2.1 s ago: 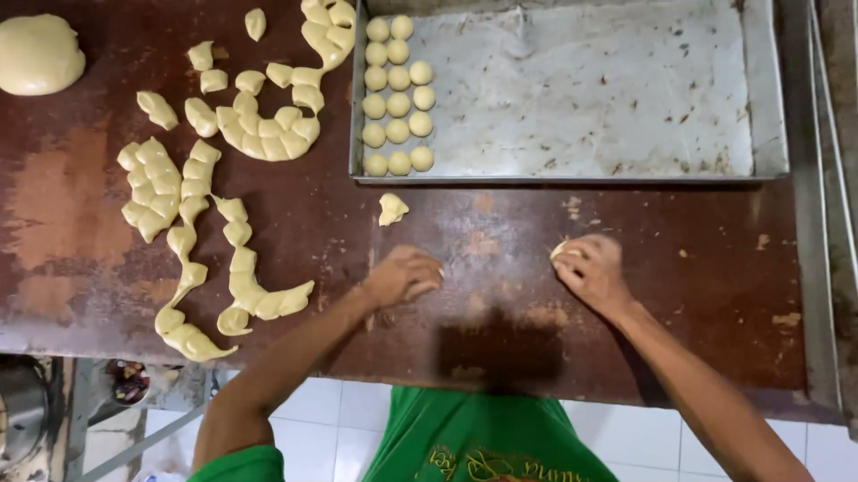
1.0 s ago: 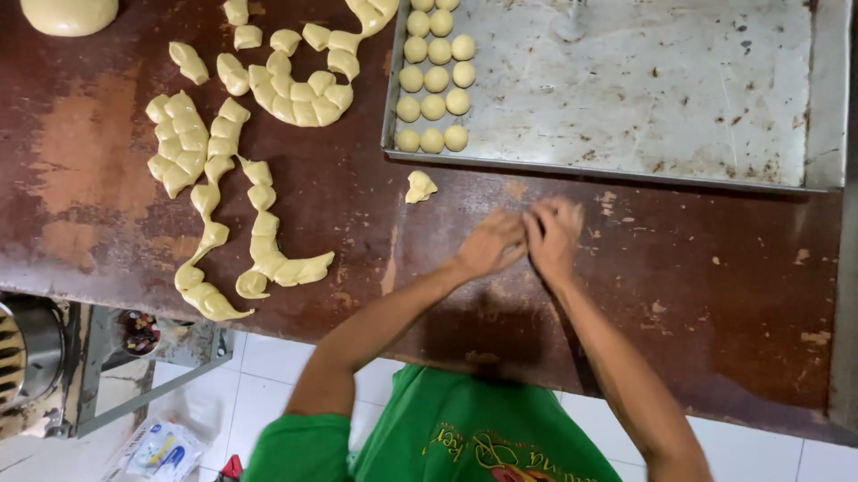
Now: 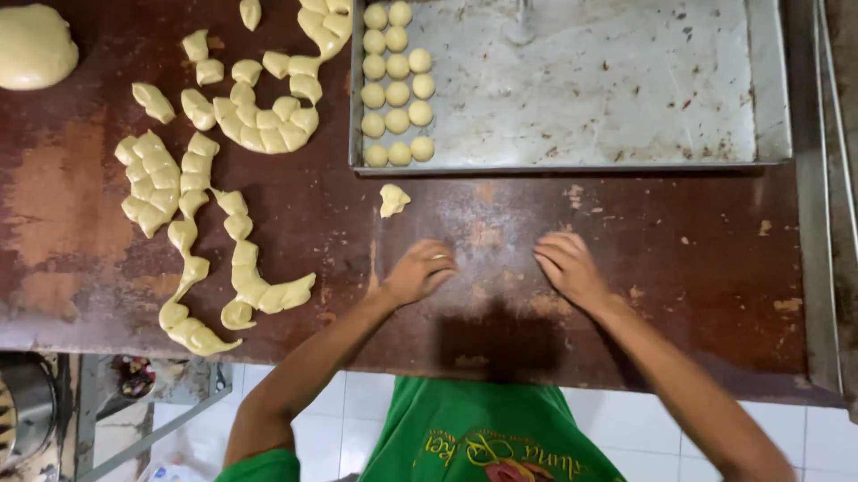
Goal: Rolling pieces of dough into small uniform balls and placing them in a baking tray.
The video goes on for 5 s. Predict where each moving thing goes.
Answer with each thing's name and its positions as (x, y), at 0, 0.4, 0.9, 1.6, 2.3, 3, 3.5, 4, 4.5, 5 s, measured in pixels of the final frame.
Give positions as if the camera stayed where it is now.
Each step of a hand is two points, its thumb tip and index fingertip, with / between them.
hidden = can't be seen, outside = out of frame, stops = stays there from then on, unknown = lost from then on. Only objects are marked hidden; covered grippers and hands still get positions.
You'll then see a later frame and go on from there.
small dough ball: hidden hidden (562, 260) (527, 185) (412, 39) stops
small dough ball: (437, 256) (436, 257) (435, 259) (434, 255) (431, 245) (411, 100) (397, 4) (406, 19) stops
small dough piece: (393, 199) (393, 199) (393, 199) (393, 199) (393, 199) (393, 199) (393, 199) (437, 219) (484, 239) (560, 229)
small dough piece: hidden hidden hidden hidden hidden hidden hidden hidden (436, 263) (515, 239)
segmented dough strip: (245, 268) (245, 268) (245, 268) (245, 268) (245, 268) (245, 268) (245, 268) (235, 268) (220, 273) (240, 271)
left hand: (453, 274)/(452, 263) (456, 280)/(459, 265) (456, 279)/(457, 261) (443, 262)/(442, 240) (439, 264)/(430, 227) (428, 224)/(391, 191) (411, 221)/(363, 195) (295, 288)/(300, 264) (442, 267)/(439, 256) (503, 250)/(502, 214)
right hand: (538, 254)/(539, 241) (522, 264)/(530, 246) (541, 262)/(546, 252) (522, 188)/(523, 164) (407, 50)/(412, 21) (422, 98)/(413, 89) (391, 20)/(401, 1) (376, 218)/(362, 198) (478, 243)/(474, 227) (560, 231)/(566, 217)

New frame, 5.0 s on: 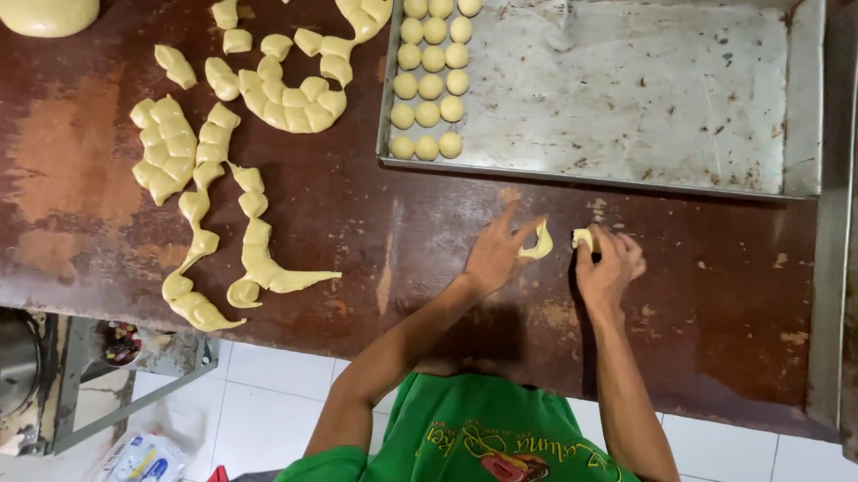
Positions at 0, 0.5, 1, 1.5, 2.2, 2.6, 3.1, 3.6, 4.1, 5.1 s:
small dough piece: (583, 240) (599, 260) (579, 259) (580, 278) hidden hidden hidden hidden (584, 260) hidden
small dough piece: (539, 244) (464, 255) (439, 219) (442, 223) (446, 229) hidden hidden hidden (445, 245) hidden
left hand: (526, 253)/(530, 217) (479, 255)/(483, 253) (467, 237)/(445, 206) (441, 266)/(425, 268) (471, 239)/(471, 210) (491, 235)/(497, 211) (517, 273)/(521, 241) (469, 289)/(477, 274) (452, 256)/(454, 231) (510, 229)/(508, 210)
right hand: (583, 242)/(591, 229) (626, 259)/(607, 250) (566, 264)/(576, 245) (574, 292)/(581, 283) (564, 224)/(582, 206) (547, 245)/(570, 231) (516, 244)/(526, 234) (539, 266)/(546, 257) (569, 252)/(574, 247) (528, 209)/(535, 199)

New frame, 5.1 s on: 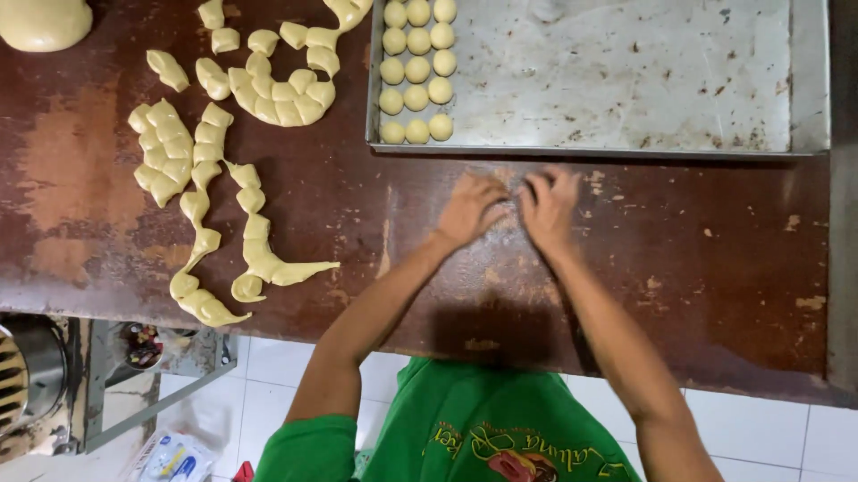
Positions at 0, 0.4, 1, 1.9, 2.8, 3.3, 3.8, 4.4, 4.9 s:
small dough piece: hidden hidden (560, 224) (470, 120) stops
small dough piece: hidden hidden (454, 232) (436, 126) (465, 78) stops
small dough piece: hidden hidden hidden hidden hidden hidden (268, 253) (541, 207) (557, 181)
small dough piece: hidden hidden hidden hidden hidden hidden hidden (352, 224) (492, 204)
small oblong dough piece: hidden hidden hidden hidden hidden hidden hidden (279, 233) (288, 207)
segmented dough strip: (256, 238) (256, 238) (256, 238) (256, 238) (256, 238) (256, 238) (234, 214) (244, 204) (245, 178)
left hand: (504, 211)/(500, 192) (493, 211)/(489, 193) (471, 261)/(469, 232) (445, 131)/(429, 97) (436, 123)/(446, 111) (372, 149)/(374, 139) (251, 267)/(253, 244) (351, 227)/(352, 219) (517, 236)/(525, 209)
right hand: (522, 189)/(528, 179) (533, 186)/(546, 173) (539, 236)/(542, 220) (464, 103)/(480, 70) (558, 190)/(569, 179) (555, 205)/(562, 194) (287, 278)/(280, 243) (522, 212)/(533, 212) (550, 190)/(565, 168)

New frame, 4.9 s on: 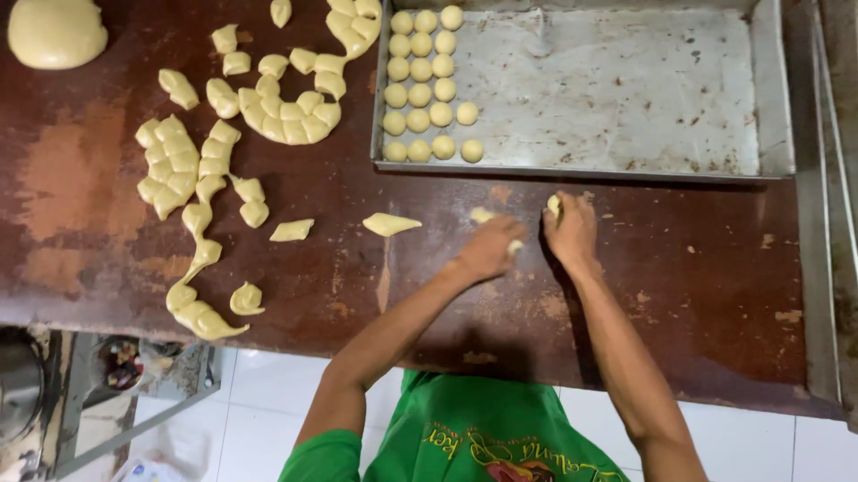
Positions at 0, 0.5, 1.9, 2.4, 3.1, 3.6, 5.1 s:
small dough piece: (493, 225) (470, 223) (474, 250) hidden hidden hidden hidden
left hand: (517, 255)/(524, 230) (450, 235)/(448, 215) (523, 293)/(522, 268) (464, 284)/(467, 278) (507, 278)/(515, 254) (467, 269)/(470, 260) (509, 239)/(511, 221)
right hand: (547, 213)/(561, 193) (534, 243)/(538, 223) (531, 245)/(536, 235) (558, 264)/(561, 255) (524, 255)/(535, 237) (549, 266)/(553, 258) (518, 213)/(524, 205)

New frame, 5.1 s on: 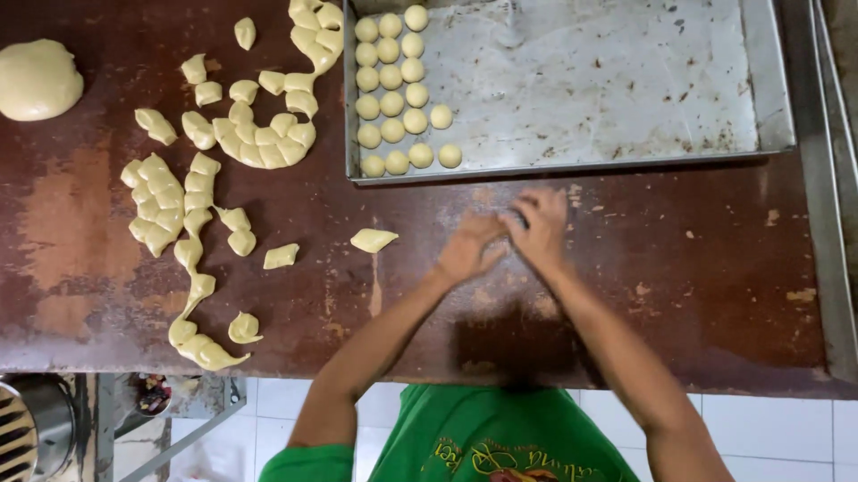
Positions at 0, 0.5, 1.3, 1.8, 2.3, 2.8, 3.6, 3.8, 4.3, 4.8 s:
small dough piece: hidden hidden (543, 160) (436, 82) (441, 109) stops
small dough piece: hidden hidden (444, 253) (442, 254) (452, 63) (435, 81) stops
metal baking tray: (560, 70) (560, 70) (560, 70) (560, 70) (560, 70) (560, 70) (560, 70) (560, 70) (560, 70) (536, 94)
left hand: (500, 246)/(500, 227) (494, 270)/(492, 250) (453, 273)/(444, 239) (443, 261)/(443, 239) (461, 59)/(455, 36) (450, 116)/(450, 96) (437, 68)/(440, 50) (405, 180)/(397, 162) (375, 250)/(339, 217) (373, 236)/(342, 223)
right hand: (507, 217)/(512, 209) (514, 245)/(523, 230) (535, 167)/(536, 140) (425, 91)/(431, 43) (564, 173)/(578, 145) (586, 242)/(590, 222) (559, 251)/(560, 235) (545, 259)/(545, 242) (401, 301)/(400, 279) (475, 224)/(501, 192)

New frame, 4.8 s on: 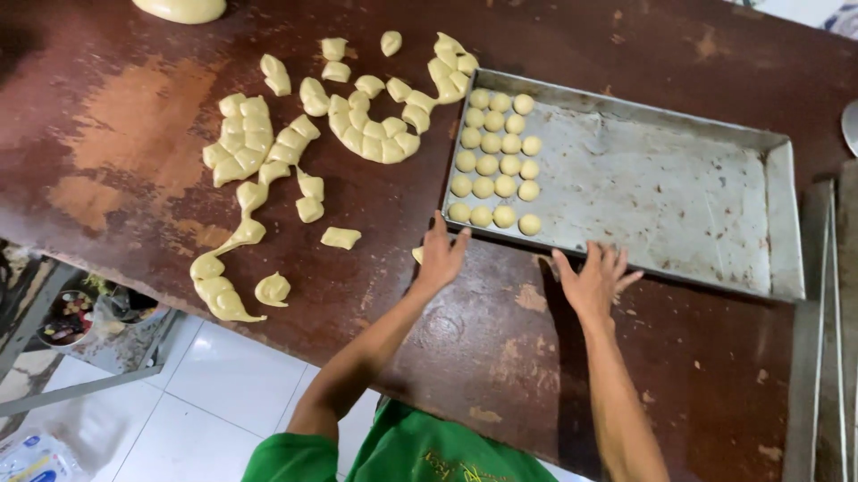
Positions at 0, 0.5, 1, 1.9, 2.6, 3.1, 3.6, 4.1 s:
diamond-shaped dough piece: (418, 254) (418, 254) (418, 254) (578, 350) hidden hidden (593, 345) (601, 321)
small oblong dough piece: (341, 237) (341, 237) (341, 237) (444, 296) hidden hidden (453, 301) (486, 277)
metal baking tray: (627, 181) (651, 183) (656, 188) (702, 173) stops
left hand: (469, 232)/(439, 212) (481, 206)/(456, 182) (460, 198)/(447, 187) (461, 312)/(460, 305) (522, 316)/(542, 304) (520, 345)/(527, 327) (478, 318)/(480, 314) (520, 281)/(521, 264)
right hand: (560, 257)/(592, 240) (569, 243)/(582, 243) (559, 246)/(570, 245) (589, 350)/(594, 337) (586, 306)/(610, 287) (561, 335)/(570, 322) (600, 344)/(603, 343) (598, 305)/(605, 299)

